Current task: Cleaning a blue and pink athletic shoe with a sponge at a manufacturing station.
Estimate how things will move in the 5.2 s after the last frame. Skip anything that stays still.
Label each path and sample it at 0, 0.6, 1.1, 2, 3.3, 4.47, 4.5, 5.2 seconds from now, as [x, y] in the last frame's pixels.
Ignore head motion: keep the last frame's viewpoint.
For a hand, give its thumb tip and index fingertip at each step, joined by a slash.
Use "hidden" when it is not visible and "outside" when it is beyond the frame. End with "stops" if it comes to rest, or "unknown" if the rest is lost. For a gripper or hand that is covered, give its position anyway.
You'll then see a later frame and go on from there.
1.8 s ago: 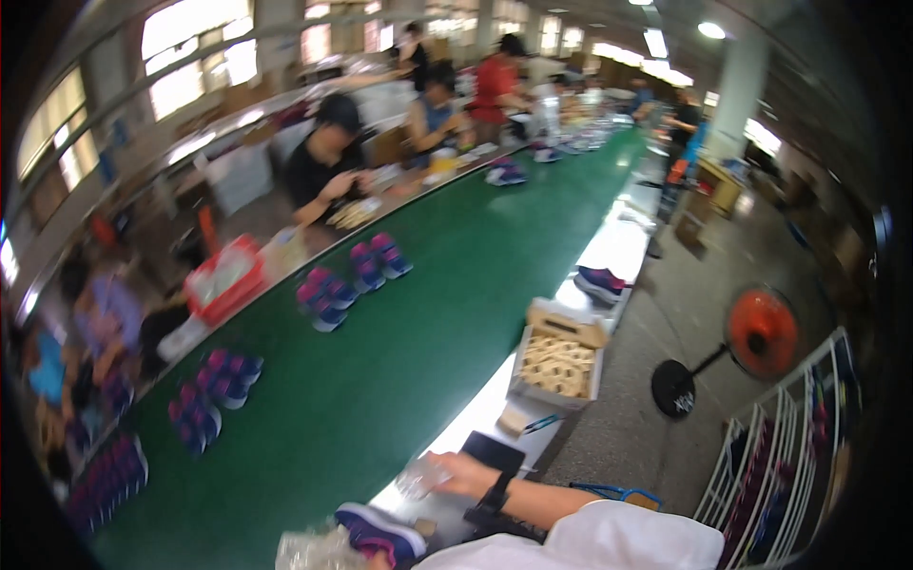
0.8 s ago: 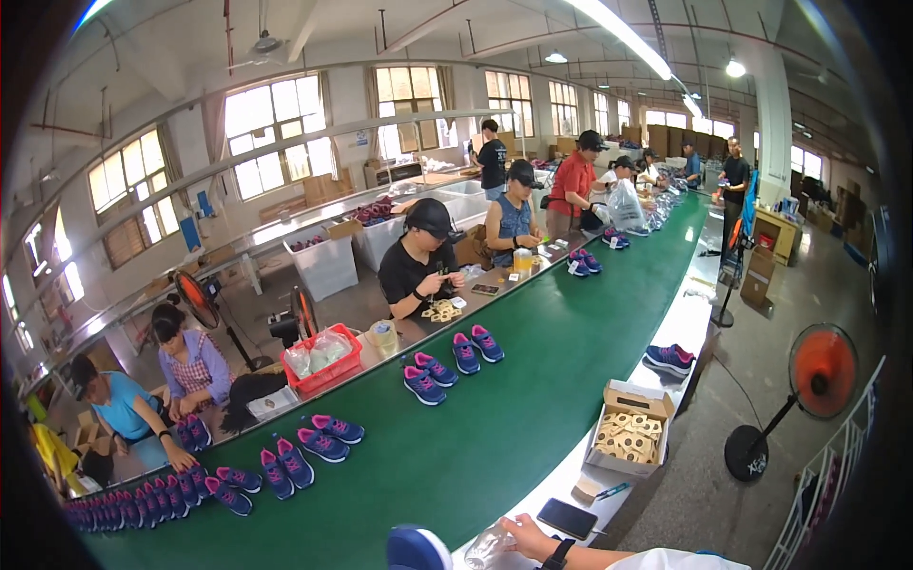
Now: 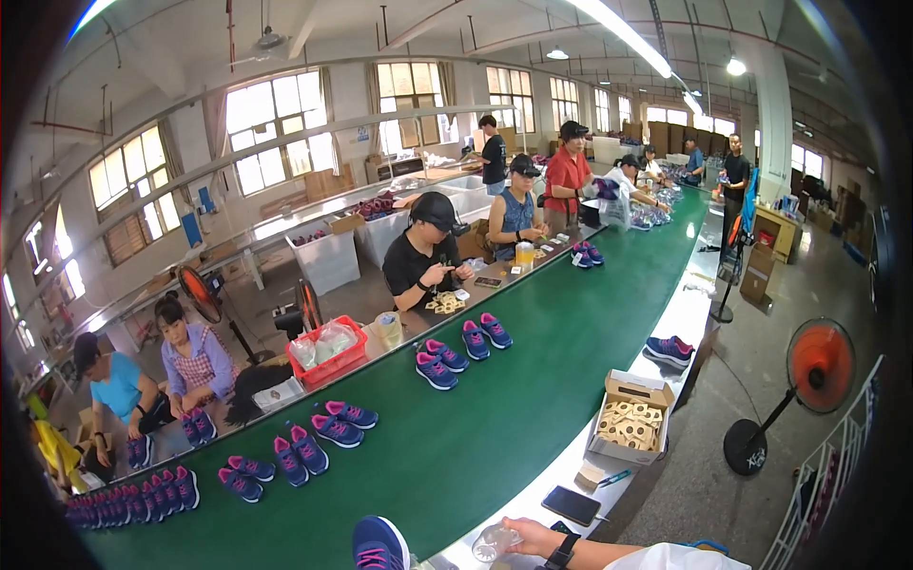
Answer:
blue and pink athletic shoe: [381, 550] [388, 549] [403, 553] [430, 559] [435, 545] [431, 561] [431, 561] [479, 567]
left hand: outside outside [476, 459]/[493, 458] [418, 563]/[437, 558] outside/[410, 545] outside/[411, 556] outside/[411, 556] outside/[462, 554]
right hand: [503, 520]/[494, 528] [493, 526]/[509, 513] [487, 536]/[487, 525] [510, 542]/[507, 536] [513, 541]/[516, 529] [515, 523]/[516, 521] [516, 519]/[517, 516] [499, 504]/[501, 496]

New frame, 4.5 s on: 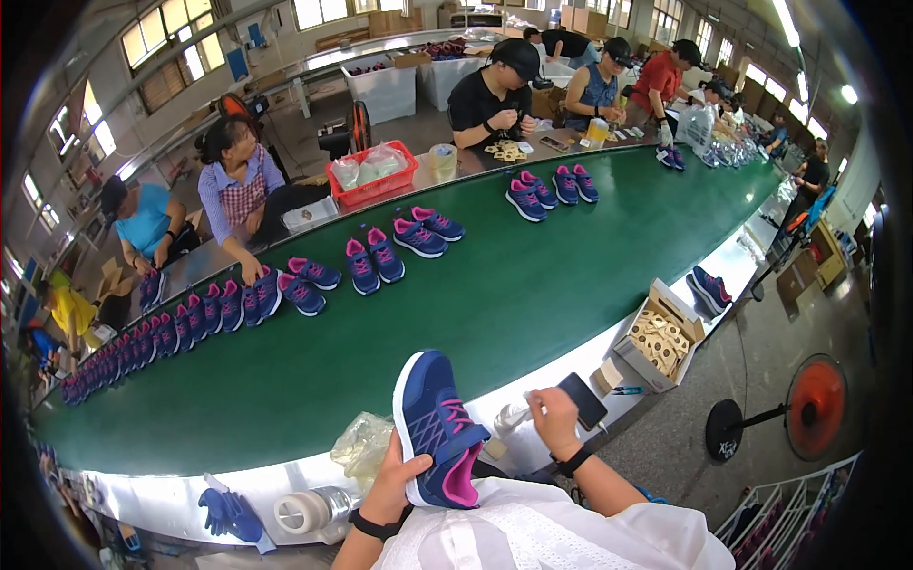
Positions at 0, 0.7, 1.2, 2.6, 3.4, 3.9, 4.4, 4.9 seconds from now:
blue and pink athletic shoe: [438, 429] [487, 450] [480, 452] [480, 459] [479, 468] [475, 467] [474, 465] [476, 459]
small white sponge: [529, 398] [537, 384] [506, 399] [477, 437] [473, 454] [475, 453] [467, 451] [473, 421]
left hand: [429, 457]/[416, 417] [481, 481]/[472, 428] [483, 487]/[465, 430] [477, 491]/[456, 441] [482, 504]/[461, 447] [478, 501]/[457, 449] stops
right hand: [531, 401]/[533, 398] [536, 381]/[541, 372] [516, 401]/[514, 394] [495, 438]/[488, 438] [492, 458]/[481, 452] [490, 447]/[482, 455] [484, 445]/[474, 451] [487, 427]/[480, 425]

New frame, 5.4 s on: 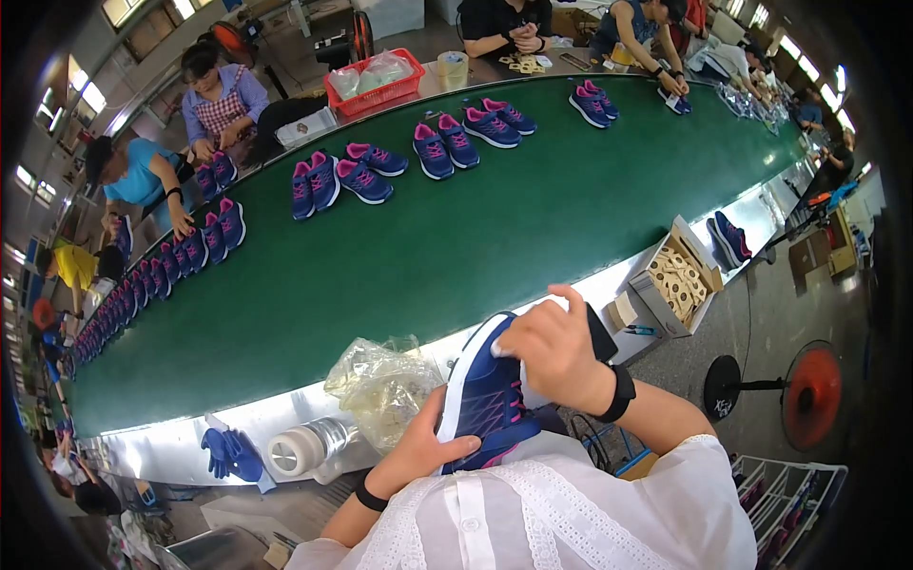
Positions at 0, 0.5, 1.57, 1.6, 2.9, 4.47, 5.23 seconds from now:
blue and pink athletic shoe: [486, 396] [485, 400] [488, 422] [486, 419] [422, 376] [462, 281] [558, 354]
small clear plastic bottle: hidden [545, 335] hidden hidden [509, 351] hidden [559, 324]
small white sponge: [499, 348] [553, 298] hidden hidden [519, 345] [520, 320] [614, 302]
left hand: [482, 443]/[464, 385] [477, 446]/[459, 387] [486, 454]/[460, 388] [486, 453]/[460, 388] [393, 391]/[401, 364] [578, 309]/[592, 299] [546, 366]/[535, 342]
right hand: [509, 358]/[505, 356] [549, 306]/[548, 302] [486, 376]/[478, 373] [491, 365]/[485, 361] [511, 362]/[519, 341] [516, 333]/[525, 318] [610, 296]/[613, 293]

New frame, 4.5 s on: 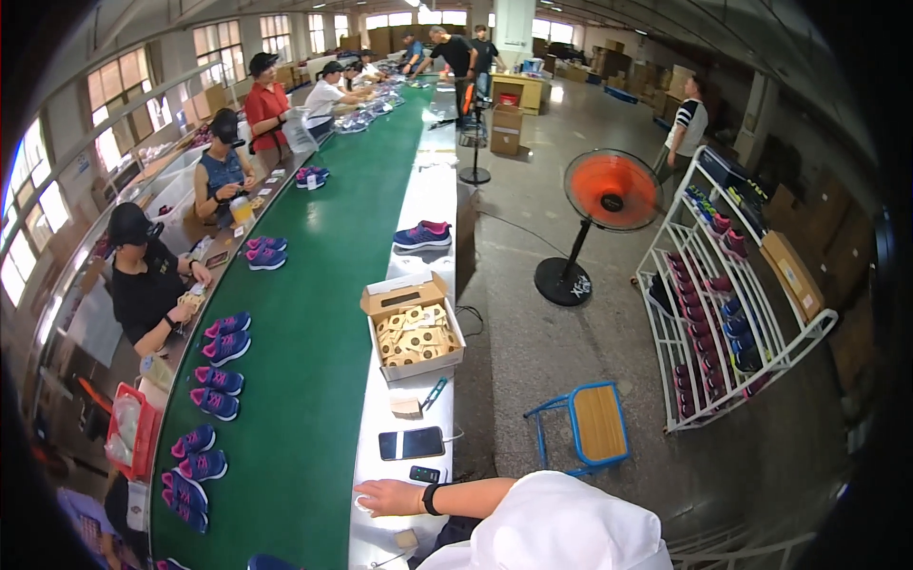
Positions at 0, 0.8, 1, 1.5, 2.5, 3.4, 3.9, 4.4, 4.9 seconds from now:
blue and pink athletic shoe: [271, 564] [373, 532] [387, 539] [390, 552] [384, 564] outside outside outside outside
small white sponge: [362, 504] [359, 464] [339, 531] [351, 549] [344, 543] outside outside outside hidden
left hand: [345, 498]/[352, 471] [368, 554]/[360, 535] [384, 549]/[372, 531] [393, 559]/[372, 542] outside/[365, 558] outside outside outside outside
right hand: [373, 513]/[363, 502] [352, 464]/[351, 460] [341, 514]/[338, 518] [351, 529]/[351, 538] [351, 542]/[341, 535] outside outside outside outside

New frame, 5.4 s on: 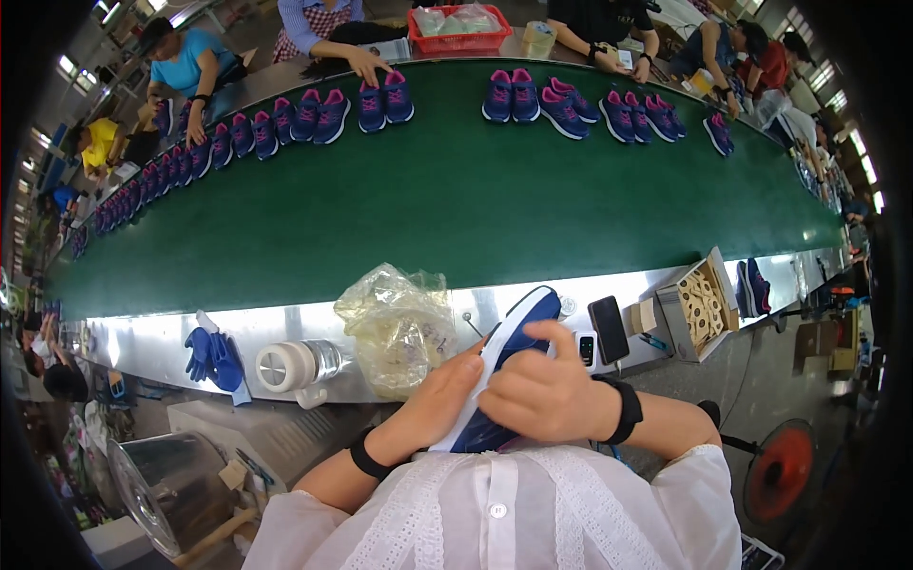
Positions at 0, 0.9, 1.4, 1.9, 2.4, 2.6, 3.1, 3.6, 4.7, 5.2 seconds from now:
blue and pink athletic shoe: [502, 370] [502, 365] [446, 332] [444, 322] [435, 304] [427, 305] [415, 310] [406, 302] [384, 311] [371, 320]
small clear plastic bottle: [566, 308] [566, 308] [566, 308] [548, 311] [556, 314] [539, 312] [533, 318] [486, 325] stops
small white sponge: hidden [596, 313] [562, 305] [558, 304] [577, 304] [585, 304] [560, 313] [515, 313] [424, 305] [410, 315]
left hand: [472, 357]/[493, 349] [461, 350]/[486, 350] [408, 313]/[447, 310] [403, 333]/[436, 306] [412, 301]/[429, 282] [413, 307]/[418, 280] [416, 315]/[407, 282] [420, 332]/[396, 282] [384, 335]/[375, 294] [366, 338]/[367, 298]
right hand: [506, 400]/[492, 399] [598, 317]/[597, 318] [563, 305]/[565, 305] [550, 312]/[566, 295] [574, 308]/[560, 305] [576, 303]/[571, 302] [552, 327]/[560, 314] [526, 309]/[528, 305] [437, 320]/[431, 318] [435, 321]/[422, 322]

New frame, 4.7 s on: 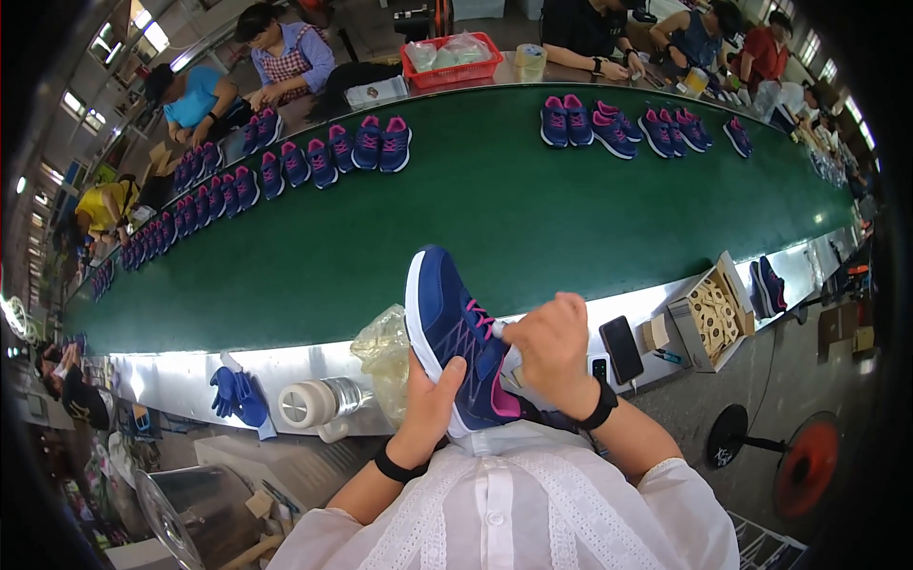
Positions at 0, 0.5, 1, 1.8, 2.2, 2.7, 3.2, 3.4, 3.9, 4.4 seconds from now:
blue and pink athletic shoe: [456, 339] [446, 348] [440, 360] [427, 369] [418, 370] [407, 369] [396, 357] [396, 361] [385, 355] [379, 361]
small white sponge: [501, 329] [488, 340] [475, 369] [447, 393] [454, 386] [453, 379] [418, 386] [473, 345] [532, 341] [543, 344]
left hand: [460, 361]/[444, 324] [445, 365]/[439, 328] [433, 368]/[436, 332] [418, 374]/[425, 343] [408, 376]/[415, 341] [397, 377]/[408, 342] [388, 364]/[401, 329] [384, 366]/[398, 333] [369, 376]/[381, 334] [364, 379]/[372, 339]
right hand: [513, 342]/[508, 341] [511, 344]/[501, 345] [497, 370]/[491, 369] [469, 400]/[460, 398] [470, 392]/[461, 389] [462, 390]/[451, 389] [440, 389]/[432, 388] [489, 346]/[483, 347] [540, 346]/[543, 347] [549, 348]/[552, 348]

